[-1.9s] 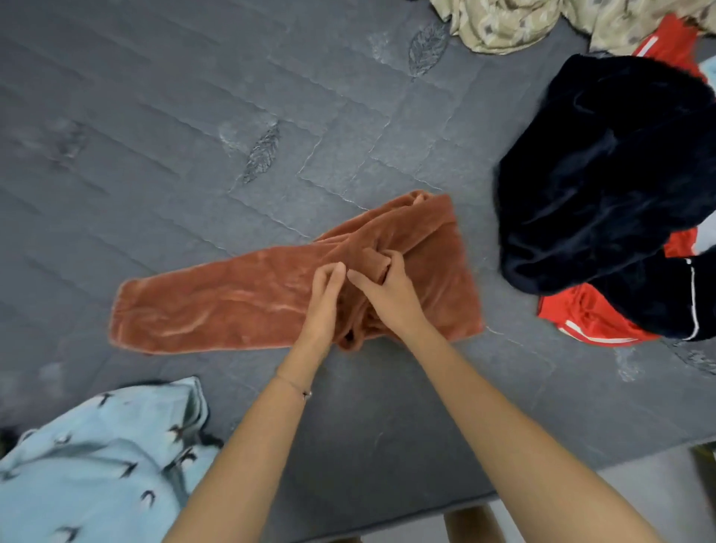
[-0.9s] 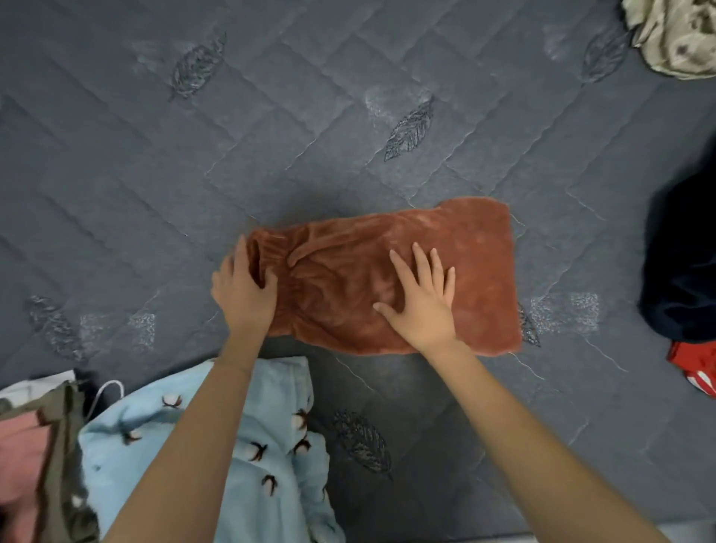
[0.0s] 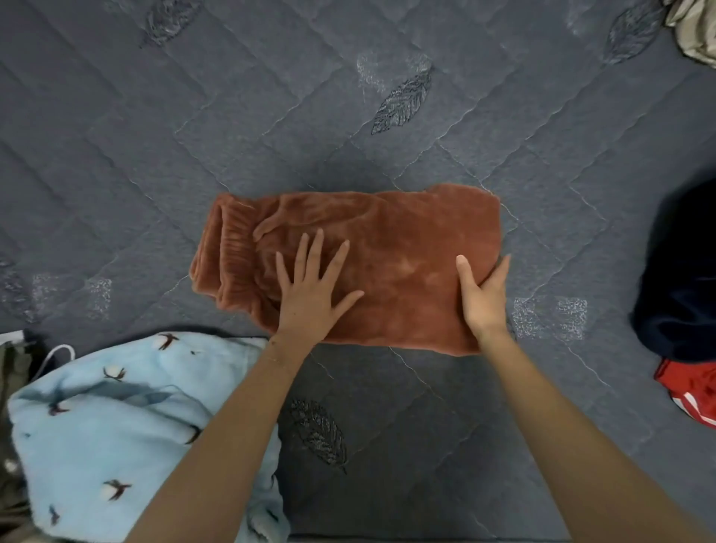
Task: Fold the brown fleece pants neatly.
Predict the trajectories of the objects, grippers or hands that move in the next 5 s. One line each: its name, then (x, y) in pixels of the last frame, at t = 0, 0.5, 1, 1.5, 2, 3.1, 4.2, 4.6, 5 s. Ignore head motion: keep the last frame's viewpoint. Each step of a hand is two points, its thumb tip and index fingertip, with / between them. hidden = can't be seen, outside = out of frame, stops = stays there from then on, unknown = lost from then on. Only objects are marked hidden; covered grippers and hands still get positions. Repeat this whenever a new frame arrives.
brown fleece pants: (364, 271) (384, 267) (398, 263) (340, 247) (341, 253) (371, 293) (351, 292) (230, 311) (176, 360)
left hand: (361, 290)/(343, 242) (436, 300)/(419, 257) (441, 258)/(453, 266) (307, 236)/(292, 235) (317, 272)/(296, 228) (346, 259)/(333, 233) (259, 348)/(243, 327) outside outside
right hand: (455, 257)/(503, 251) (501, 274)/(517, 279) (481, 264)/(509, 252) (316, 275)/(315, 237) (339, 251)/(352, 212) (393, 336)/(428, 297) (350, 337)/(360, 317) (61, 478)/(121, 429) outside/(30, 486)

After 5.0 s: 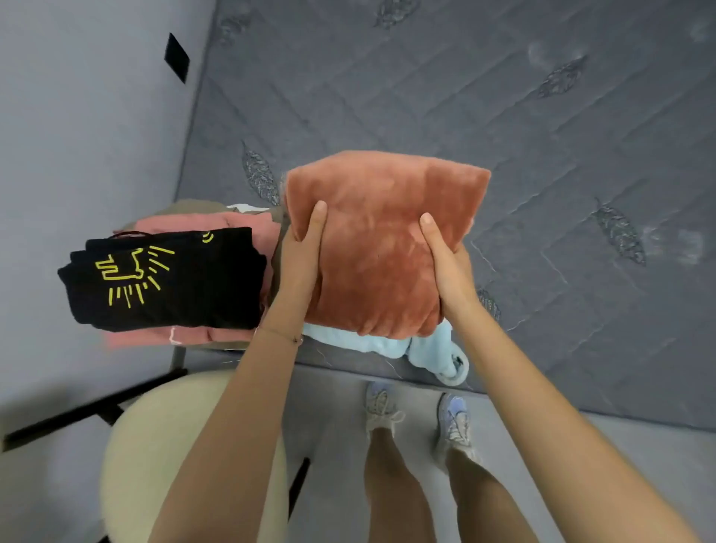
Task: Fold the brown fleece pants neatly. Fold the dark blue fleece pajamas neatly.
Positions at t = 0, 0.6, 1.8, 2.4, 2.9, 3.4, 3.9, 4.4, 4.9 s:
brown fleece pants: (380, 241) (366, 262) (336, 251) stops
left hand: (324, 201)/(325, 208) (321, 239)/(321, 249) outside outside outside outside outside outside outside
right hand: (419, 216)/(415, 226) (388, 242)/(389, 256) outside outside outside outside outside outside outside

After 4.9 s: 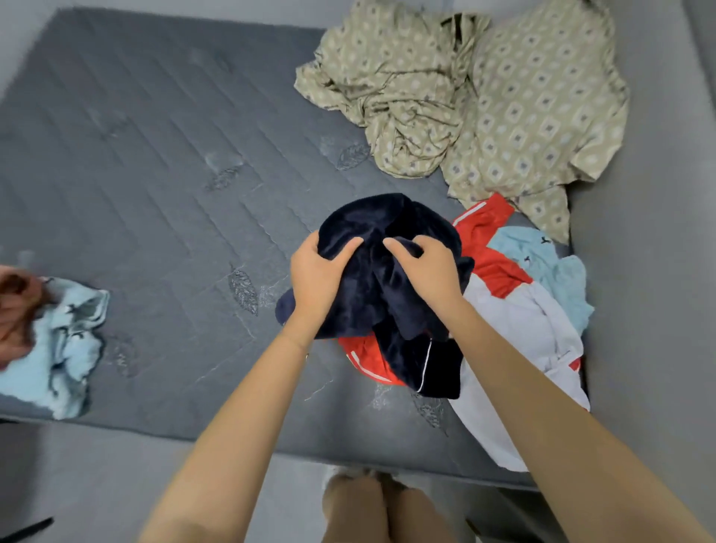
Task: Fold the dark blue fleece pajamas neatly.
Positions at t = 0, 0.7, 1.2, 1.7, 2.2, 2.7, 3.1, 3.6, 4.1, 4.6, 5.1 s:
dark blue fleece pajama top: (378, 274) (67, 289) outside outside outside (78, 277) (116, 284) (116, 284) (52, 262) outside outside
left hand: (360, 238)/(348, 235) outside outside outside outside (79, 269)/(73, 269) (101, 274)/(107, 268) (119, 276)/(102, 251) (91, 253)/(84, 227) outside outside
right hand: (387, 238)/(420, 262) (65, 184)/(119, 223) outside outside (30, 205)/(39, 234) (135, 256)/(135, 273) (155, 284)/(185, 275) (133, 277)/(182, 255) (82, 227)/(84, 232) outside outside

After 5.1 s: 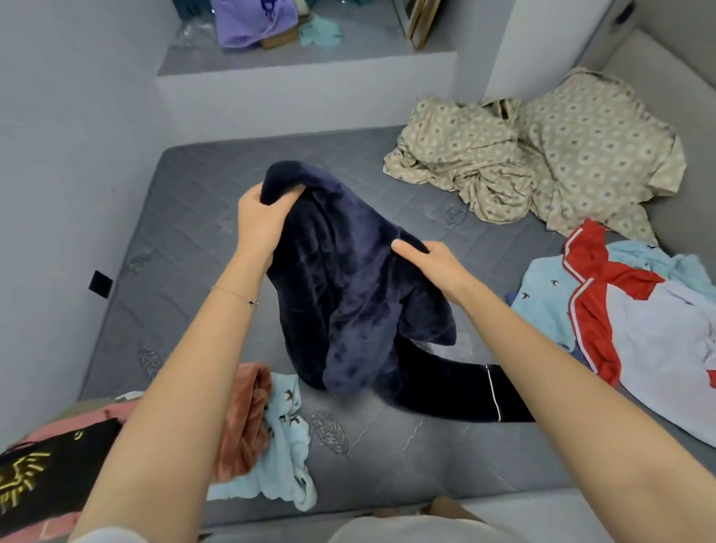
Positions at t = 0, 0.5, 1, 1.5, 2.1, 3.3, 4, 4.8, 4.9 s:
dark blue fleece pajama top: (352, 286) (377, 301) (382, 333) (377, 311) (383, 311) (363, 301) (355, 289) (378, 293) (383, 289)
left hand: (304, 177)/(296, 197) (312, 254)/(302, 251) (386, 286)/(376, 277) (358, 233)/(356, 241) (350, 262)/(323, 243) (361, 265)/(355, 255) (348, 240)/(346, 249) (374, 287)/(387, 243) (380, 293)/(399, 259)
right hand: (388, 242)/(386, 261) (390, 204)/(400, 228) (371, 230)/(375, 263) (387, 296)/(409, 303) (376, 237)/(397, 263) (371, 262)/(381, 273) (376, 251)/(376, 275) (400, 243)/(385, 250) (404, 235)/(386, 251)

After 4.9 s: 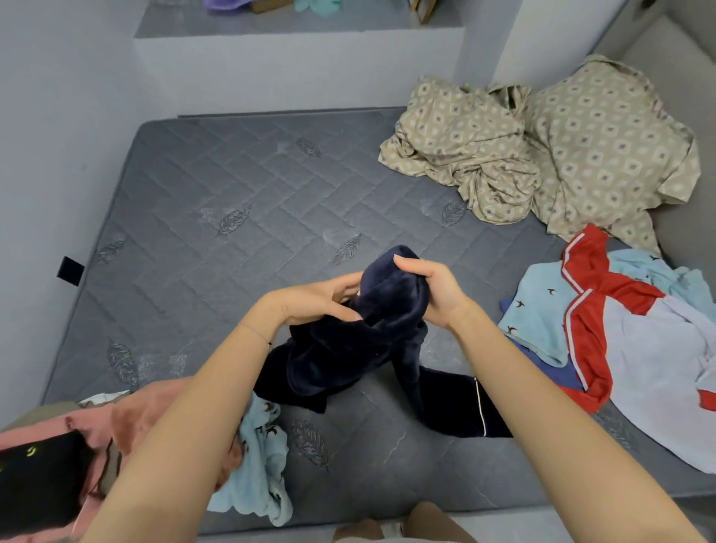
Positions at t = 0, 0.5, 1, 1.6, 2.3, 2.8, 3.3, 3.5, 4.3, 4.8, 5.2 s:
dark blue fleece pajama top: (364, 330) (377, 337) (368, 347) (399, 372) (385, 363) (341, 371) outside outside (374, 377) (372, 364) (372, 353)
left hand: (362, 324)/(386, 284) (357, 295)/(344, 298) (352, 319)/(345, 279) (379, 368)/(384, 300) (320, 325)/(329, 317) (275, 297)/(262, 291) (338, 383)/(307, 413) (320, 405)/(304, 403) (336, 290)/(322, 288) (323, 300)/(324, 306) (334, 293)/(334, 296)
right hand: (392, 262)/(371, 277) (426, 244)/(406, 252) (409, 255)/(391, 259) (437, 276)/(421, 295) (473, 284)/(449, 291) (450, 253)/(425, 255) (618, 348)/(547, 333) (686, 380)/(563, 339) (418, 278)/(420, 280) (408, 304)/(421, 296) (389, 289)/(406, 282)

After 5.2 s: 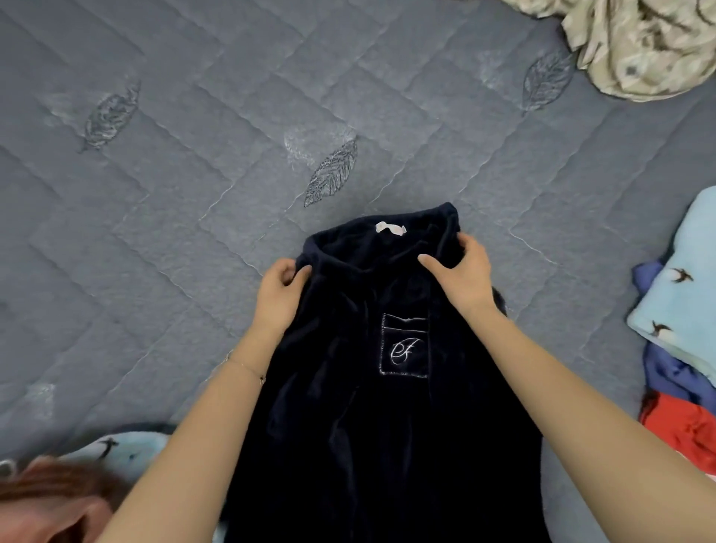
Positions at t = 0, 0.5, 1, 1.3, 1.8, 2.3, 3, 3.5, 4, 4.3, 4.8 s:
dark blue fleece pajama top: (386, 392) (386, 347) (404, 367) (415, 380) (463, 390) (493, 362) (546, 342) (570, 339) (552, 335) (559, 338) (655, 349)
left hand: (306, 267)/(306, 277) (262, 208)/(271, 215) (412, 265)/(418, 231) (489, 301)/(508, 266) (562, 319)/(559, 315) (631, 301)/(637, 291) (698, 307)/(689, 301) outside (693, 269)/(676, 286) (702, 273)/(690, 291) outside
right hand: (419, 256)/(452, 236) (501, 189)/(494, 182) (478, 244)/(506, 219) (513, 308)/(538, 289) (580, 342)/(572, 360) (663, 311)/(671, 324) (713, 330)/(708, 339) outside (692, 363)/(705, 354) (712, 367)/(712, 373) outside

